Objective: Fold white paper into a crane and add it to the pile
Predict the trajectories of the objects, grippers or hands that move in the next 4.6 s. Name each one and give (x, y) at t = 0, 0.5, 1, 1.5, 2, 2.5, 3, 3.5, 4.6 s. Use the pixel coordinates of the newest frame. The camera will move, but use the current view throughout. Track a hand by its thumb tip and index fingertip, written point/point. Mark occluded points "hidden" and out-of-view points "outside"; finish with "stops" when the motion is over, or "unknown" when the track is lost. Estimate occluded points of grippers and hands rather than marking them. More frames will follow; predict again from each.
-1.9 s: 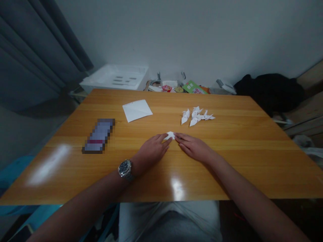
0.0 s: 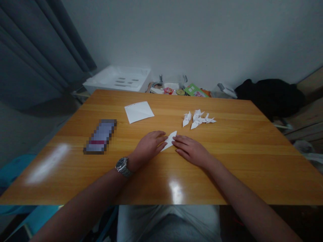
left hand: (166, 144)/(168, 139) (166, 146)/(170, 141) (170, 147)/(170, 144) (170, 145)/(170, 145) (171, 144)/(170, 144) (170, 142)/(170, 140) (169, 146)/(170, 144) stops
right hand: (177, 150)/(171, 144) (177, 149)/(172, 146) (174, 147)/(172, 147) (174, 144)/(173, 145) (174, 143)/(173, 144) (175, 145)/(171, 145) (177, 148)/(171, 143) (178, 149)/(172, 142) (180, 149)/(172, 143)

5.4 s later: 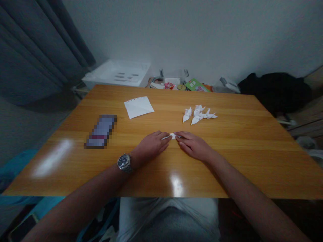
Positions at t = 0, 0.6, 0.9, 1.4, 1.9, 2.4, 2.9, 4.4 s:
left hand: (167, 144)/(172, 139) (169, 143)/(172, 138) (171, 140)/(171, 138) (168, 140)/(170, 139) (168, 138)/(170, 137) (168, 138)/(169, 138) (171, 140)/(171, 140) (169, 138)/(168, 139)
right hand: (180, 144)/(174, 140) (181, 143)/(175, 141) (180, 141)/(176, 141) (175, 141)/(173, 139) stops

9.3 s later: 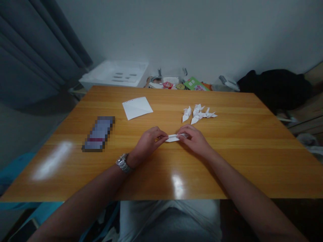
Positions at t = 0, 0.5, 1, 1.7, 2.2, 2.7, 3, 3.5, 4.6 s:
left hand: (167, 138)/(167, 138) (171, 145)/(173, 141) (168, 141)/(168, 140) (169, 140)/(169, 139) (169, 144)/(169, 143) (167, 145)/(170, 139) (168, 142)/(169, 139) (167, 143)/(168, 140) (168, 140)/(167, 140)
right hand: (178, 136)/(177, 136) (176, 138)/(175, 139) (174, 140)/(173, 140) (172, 140)/(172, 141) (172, 145)/(170, 145) (176, 145)/(171, 139) (176, 145)/(171, 138) (177, 139)/(175, 139) (176, 139)/(174, 138)

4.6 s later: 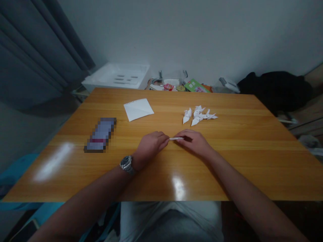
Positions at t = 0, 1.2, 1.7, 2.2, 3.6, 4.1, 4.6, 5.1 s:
white folded paper: (172, 138) (173, 144) (172, 144) (172, 145) (170, 148) (170, 149) (169, 147) (169, 141)
left hand: (168, 141)/(167, 142) (175, 142)/(172, 143) (175, 141)/(172, 144) (174, 141)/(172, 142) (175, 142)/(172, 144) (175, 142)/(172, 145) (174, 139)/(171, 142) (173, 138)/(169, 137)
right hand: (177, 141)/(175, 139) (175, 139)/(177, 138) (175, 138)/(177, 139) (176, 138)/(178, 141) (175, 138)/(176, 142) (176, 138)/(176, 145) (174, 138)/(174, 141) (170, 145)/(172, 146)

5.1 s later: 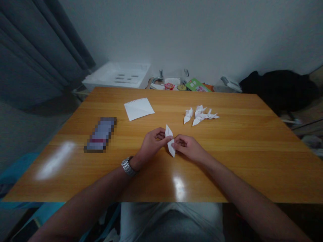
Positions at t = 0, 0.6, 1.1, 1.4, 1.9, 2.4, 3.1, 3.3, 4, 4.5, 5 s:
left hand: (173, 138)/(170, 137) (173, 137)/(169, 139) (171, 135)/(168, 138) (172, 135)/(168, 138) (170, 136)/(163, 129) (168, 138)/(168, 136) (166, 143)/(170, 139) (167, 144)/(171, 139) (169, 143)/(168, 143) (171, 140)/(170, 140) (170, 140)/(170, 140)

